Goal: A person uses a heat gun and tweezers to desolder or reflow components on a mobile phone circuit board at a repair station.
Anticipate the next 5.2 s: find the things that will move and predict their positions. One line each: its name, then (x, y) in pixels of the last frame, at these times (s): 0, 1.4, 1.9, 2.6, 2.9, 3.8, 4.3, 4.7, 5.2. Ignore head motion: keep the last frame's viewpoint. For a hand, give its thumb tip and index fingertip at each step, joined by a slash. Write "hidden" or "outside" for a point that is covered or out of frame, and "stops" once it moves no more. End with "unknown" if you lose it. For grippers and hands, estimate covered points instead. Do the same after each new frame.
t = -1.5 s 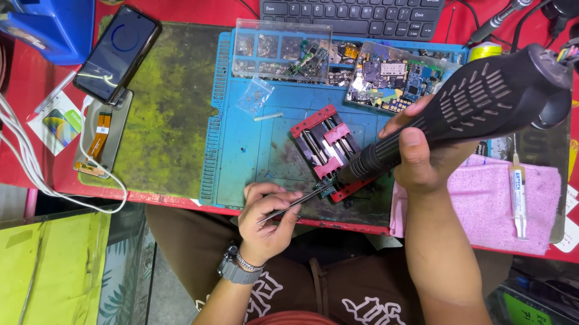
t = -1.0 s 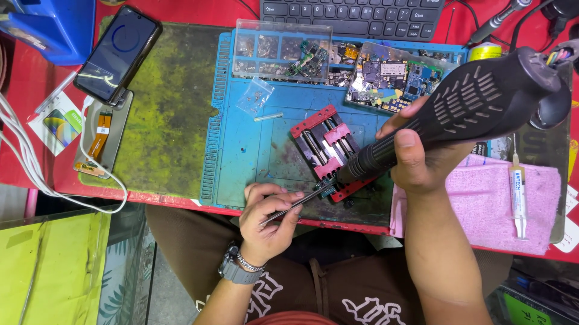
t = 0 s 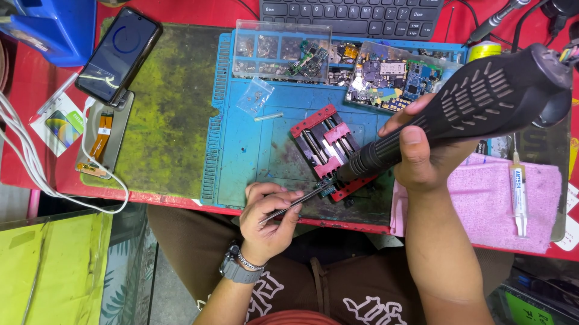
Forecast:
black hot air gun: (457, 107) (458, 108) (458, 109) (458, 108) (458, 108) (458, 108) (468, 104) (484, 109) (479, 110)
metal tweezers: (292, 203) (292, 204) (292, 203) (293, 202) (294, 203) (294, 202) (291, 200) (230, 177) (228, 172)
left hand: (298, 204)/(289, 205) (297, 203)/(289, 205) (299, 203)/(290, 205) (299, 202)/(290, 205) (299, 202)/(291, 205) (299, 202)/(291, 205) (293, 202)/(286, 202) (231, 181)/(219, 181) (227, 175)/(217, 176)
right hand: (410, 127)/(460, 85) (411, 128)/(457, 85) (410, 128)/(453, 87) (406, 129)/(418, 107) (410, 128)/(449, 88) (408, 128)/(457, 89) (418, 120)/(422, 103) (457, 109)/(445, 97) (442, 112)/(438, 103)

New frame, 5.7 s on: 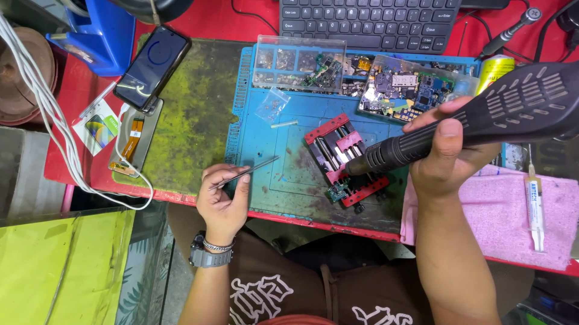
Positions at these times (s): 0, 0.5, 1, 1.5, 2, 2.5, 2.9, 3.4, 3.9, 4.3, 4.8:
black hot air gun: (481, 119) (470, 116) (456, 125) (455, 124) (457, 125) (453, 123) (455, 123) (453, 123) (461, 123) (462, 122) (456, 121)
metal tweezers: (245, 172) (249, 192) (289, 198) (291, 198) stops
left hand: (245, 176)/(236, 174) (264, 192)/(252, 188) (293, 199)/(283, 200) (296, 198)/(286, 200) stops
right hand: (447, 121)/(444, 111) (437, 125)/(434, 114) (405, 141)/(419, 122) (404, 140)/(412, 124) (404, 141)/(413, 125) (404, 141)/(413, 125) (405, 140)/(413, 123) (403, 141)/(411, 124) (409, 139)/(422, 120) (414, 136)/(450, 104) (404, 139)/(413, 123)

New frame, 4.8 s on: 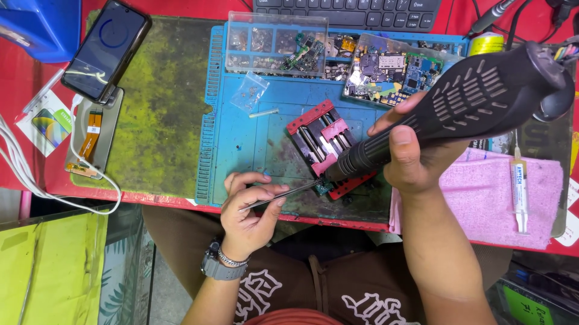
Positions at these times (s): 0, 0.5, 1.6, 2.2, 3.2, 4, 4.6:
black hot air gun: (452, 107) (450, 107) (450, 108) (450, 108) (451, 107) (480, 96) (468, 98)
metal tweezers: (279, 194) (279, 195) (280, 195) (280, 195) (280, 193) (224, 197) (223, 170)
left hand: (282, 197)/(273, 198) (282, 196)/(273, 198) (283, 196)/(274, 198) (282, 196)/(275, 198) (283, 194)/(274, 195) (241, 190)/(228, 193) (223, 174)/(213, 173)
right hand: (397, 128)/(404, 109) (397, 129)/(412, 106) (397, 129)/(412, 106) (398, 130)/(408, 108) (398, 129)/(407, 109) (493, 87)/(461, 78) (462, 96)/(442, 89)

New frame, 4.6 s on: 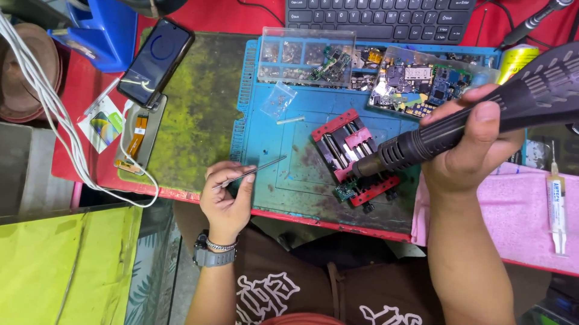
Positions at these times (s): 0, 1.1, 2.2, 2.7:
black hot air gun: (493, 110) (498, 113) (466, 114) (469, 117)
metal tweezers: (250, 172) (242, 171) (292, 210) (297, 210)
left hand: (250, 175)/(241, 174) (242, 175)/(230, 175) (296, 213)/(286, 210) (300, 212)/(291, 211)
right hand: (486, 108)/(467, 101) (496, 109)/(475, 98) (415, 135)/(425, 118) (415, 133)/(425, 117)

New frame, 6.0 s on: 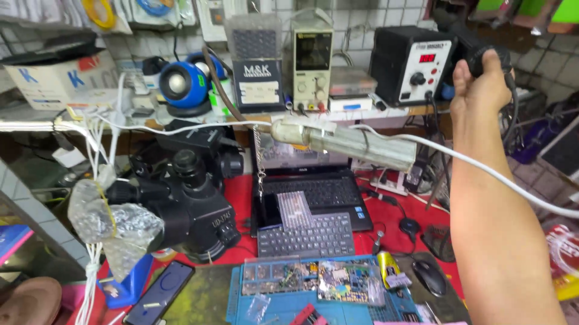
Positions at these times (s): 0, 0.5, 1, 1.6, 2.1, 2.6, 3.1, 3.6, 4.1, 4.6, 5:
black hot air gun: (472, 47) (464, 75) hidden hidden hidden hidden hidden hidden hidden hidden hidden
right hand: (490, 52)/(496, 65) (483, 74)/(474, 94) (399, 248)/(401, 257) outside outside outside outside stops

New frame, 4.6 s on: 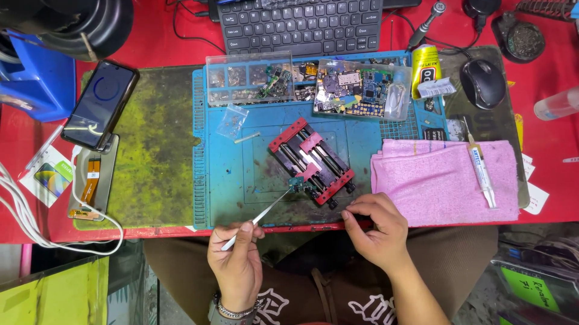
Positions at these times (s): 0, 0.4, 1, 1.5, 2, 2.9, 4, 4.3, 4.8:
metal tweezers: (255, 219) (254, 220) (254, 221) (212, 129) (194, 142) (200, 176) stops
small teal circuit board: (299, 185) (298, 185) (298, 186) (267, 89) (270, 84) stops
narrow green circuit board: hidden hidden hidden hidden hidden (339, 105) (349, 162) (346, 158) (243, 79)
left hand: (246, 227)/(238, 234) (245, 227)/(237, 233) (244, 228)/(237, 233) (213, 125)/(204, 136) (194, 149)/(182, 155) (201, 180)/(188, 178) stops
right hand: (346, 211)/(347, 210) (344, 211)/(345, 210) (336, 208)/(341, 202) (343, 206)/(346, 196) (345, 209)/(346, 200) (345, 106)/(339, 99) (362, 169)/(373, 159) (356, 163)/(365, 150) (301, 83)/(305, 58)

